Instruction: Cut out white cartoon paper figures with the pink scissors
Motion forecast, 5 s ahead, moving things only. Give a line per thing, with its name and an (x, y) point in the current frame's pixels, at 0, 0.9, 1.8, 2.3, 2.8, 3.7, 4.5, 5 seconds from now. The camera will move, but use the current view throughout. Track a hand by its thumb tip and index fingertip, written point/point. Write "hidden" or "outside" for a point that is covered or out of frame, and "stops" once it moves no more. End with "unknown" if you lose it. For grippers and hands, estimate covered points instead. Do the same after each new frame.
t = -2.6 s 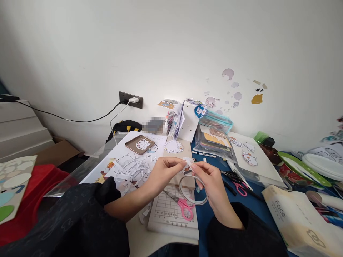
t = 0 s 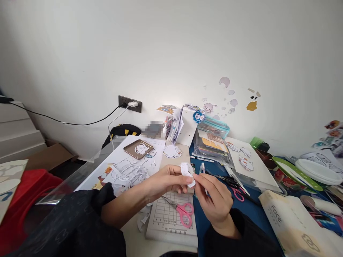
pink-handled scissors: (181, 211) (180, 213) (199, 183) (196, 184) (195, 184) (173, 206) (178, 216) (176, 217)
thin white tape roll: hidden (172, 155) (175, 165) (177, 168) (177, 168) (169, 164) (170, 156) (172, 158)
small white paper cutout: (188, 174) (170, 149) (173, 152) (177, 157) (178, 158) (170, 151) (175, 158) (185, 171)
left hand: (193, 179)/(192, 184) (175, 150)/(178, 148) (182, 156)/(184, 157) (185, 160)/(188, 161) (185, 161)/(188, 162) (176, 153)/(177, 155) (181, 159)/(182, 158) (185, 165)/(185, 167)
right hand: (197, 180)/(193, 177) (188, 219)/(180, 212) (190, 183)/(189, 188) (187, 186)/(186, 190) (186, 186)/(186, 190) (165, 212)/(176, 209) (173, 217)/(177, 218) (183, 183)/(181, 182)

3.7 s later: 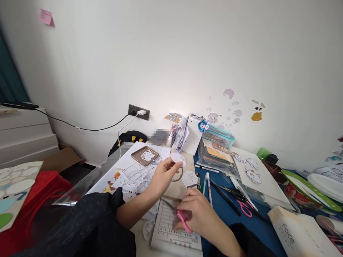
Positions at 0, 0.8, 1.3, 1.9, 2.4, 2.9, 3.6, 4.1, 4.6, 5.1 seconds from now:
pink-handled scissors: (180, 216) (184, 227) stops
thin white tape roll: (176, 172) (176, 164) (179, 166) (205, 173) (203, 177) (203, 180) (207, 185) (201, 207) (200, 208) (200, 209)
small white paper cutout: (177, 158) (182, 166) (192, 180) (189, 189) (192, 187) (192, 171) (187, 168) (195, 177) stops
left hand: (183, 161)/(184, 163) (188, 168)/(189, 166) (192, 174)/(191, 176) (190, 182)/(194, 182) (190, 175)/(193, 175) (191, 170)/(194, 175) (189, 170)/(192, 171) (195, 175)/(195, 183) (196, 178)/(196, 187) (196, 178)/(197, 187)
right hand: (171, 221)/(182, 219) (178, 228)/(182, 229) (190, 192)/(187, 191) (212, 175)/(202, 177) (198, 181)/(196, 179) (217, 174)/(209, 186) (215, 175)/(212, 174) (199, 182)/(198, 187) (197, 180)/(195, 186) (197, 180)/(195, 185)

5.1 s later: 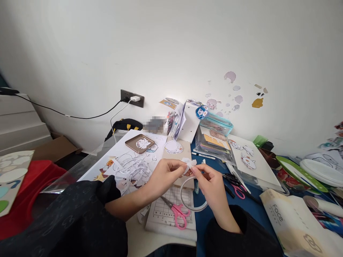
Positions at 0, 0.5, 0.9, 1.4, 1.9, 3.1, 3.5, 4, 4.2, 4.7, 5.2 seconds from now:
thin white tape roll: (194, 194) (194, 194) (194, 194) (193, 194) (194, 194) (207, 203) (211, 202) (214, 196) (207, 186) (198, 190) (195, 190)
left hand: (191, 165)/(191, 173) (191, 165)/(191, 174) (190, 165)/(192, 173) (191, 166)/(192, 172) (191, 167)/(192, 173) (191, 169)/(196, 173) (189, 170)/(193, 171) (189, 168)/(189, 168) (189, 162)/(190, 166) (186, 158)/(187, 161) (189, 163)/(190, 166)
right hand: (192, 167)/(190, 171) (192, 167)/(190, 172) (192, 167)/(189, 172) (190, 168)/(189, 174) (190, 168)/(189, 174) (198, 166)/(196, 177) (199, 167)/(198, 177) (205, 163)/(205, 174) (214, 159)/(209, 165) (202, 166)/(198, 171) (194, 170)/(191, 174)

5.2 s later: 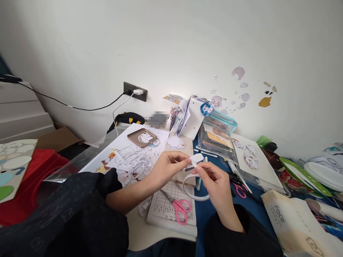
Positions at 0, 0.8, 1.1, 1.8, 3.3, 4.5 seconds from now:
left hand: (193, 160)/(193, 163) (193, 161)/(194, 165) (192, 161)/(193, 165) (192, 162)/(194, 156) (190, 157)/(191, 155) (188, 157)/(189, 156)
right hand: (197, 166)/(194, 170) (198, 163)/(195, 169) (198, 165)/(195, 171) (198, 165)/(195, 170) (199, 164)/(196, 169) (202, 161)/(198, 166)

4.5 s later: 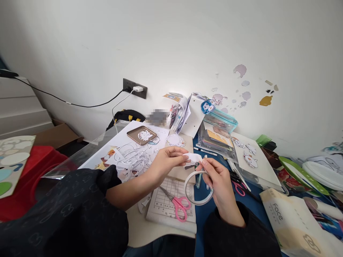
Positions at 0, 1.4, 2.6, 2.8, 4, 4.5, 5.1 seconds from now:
small white paper cutout: (193, 158) (192, 161) (192, 160) (192, 160) (191, 159) (191, 159) (197, 172)
left hand: (188, 154)/(189, 154) (194, 164)/(197, 164) (194, 164)/(197, 166) (193, 164)/(197, 166) (194, 161)/(194, 168) (194, 162)/(195, 170) (199, 165)/(197, 175)
right hand: (202, 159)/(198, 164) (195, 163)/(193, 167) (195, 163)/(193, 167) (195, 163)/(192, 167) (193, 165)/(191, 170) (193, 165)/(192, 170) (202, 172)/(200, 169)

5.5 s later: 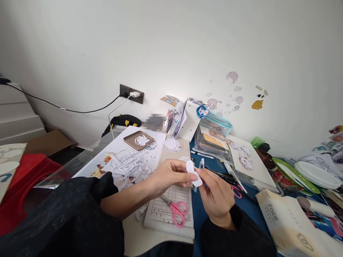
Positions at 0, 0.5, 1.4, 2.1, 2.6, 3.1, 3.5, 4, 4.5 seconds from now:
pink-handled scissors: (175, 209) (175, 209) (173, 205) (177, 209) (197, 189) (200, 184) stops
thin white tape roll: (195, 188) (193, 185) (175, 160) (174, 162) (170, 165) (175, 174) stops
small white paper cutout: (193, 173) (192, 163) (172, 143) (175, 144) (178, 146) (183, 153) (186, 157) stops
left hand: (197, 177)/(196, 176) (195, 164)/(196, 169) (178, 145)/(182, 144) (180, 146)/(182, 147) (181, 148)/(182, 151) (189, 153)/(188, 160) (191, 156)/(186, 164) stops
right hand: (200, 174)/(197, 172) (199, 172)/(202, 158) (182, 225)/(172, 209) (183, 213)/(177, 209) (190, 202)/(190, 191) (190, 183)/(190, 186) (189, 183)/(189, 185) stops

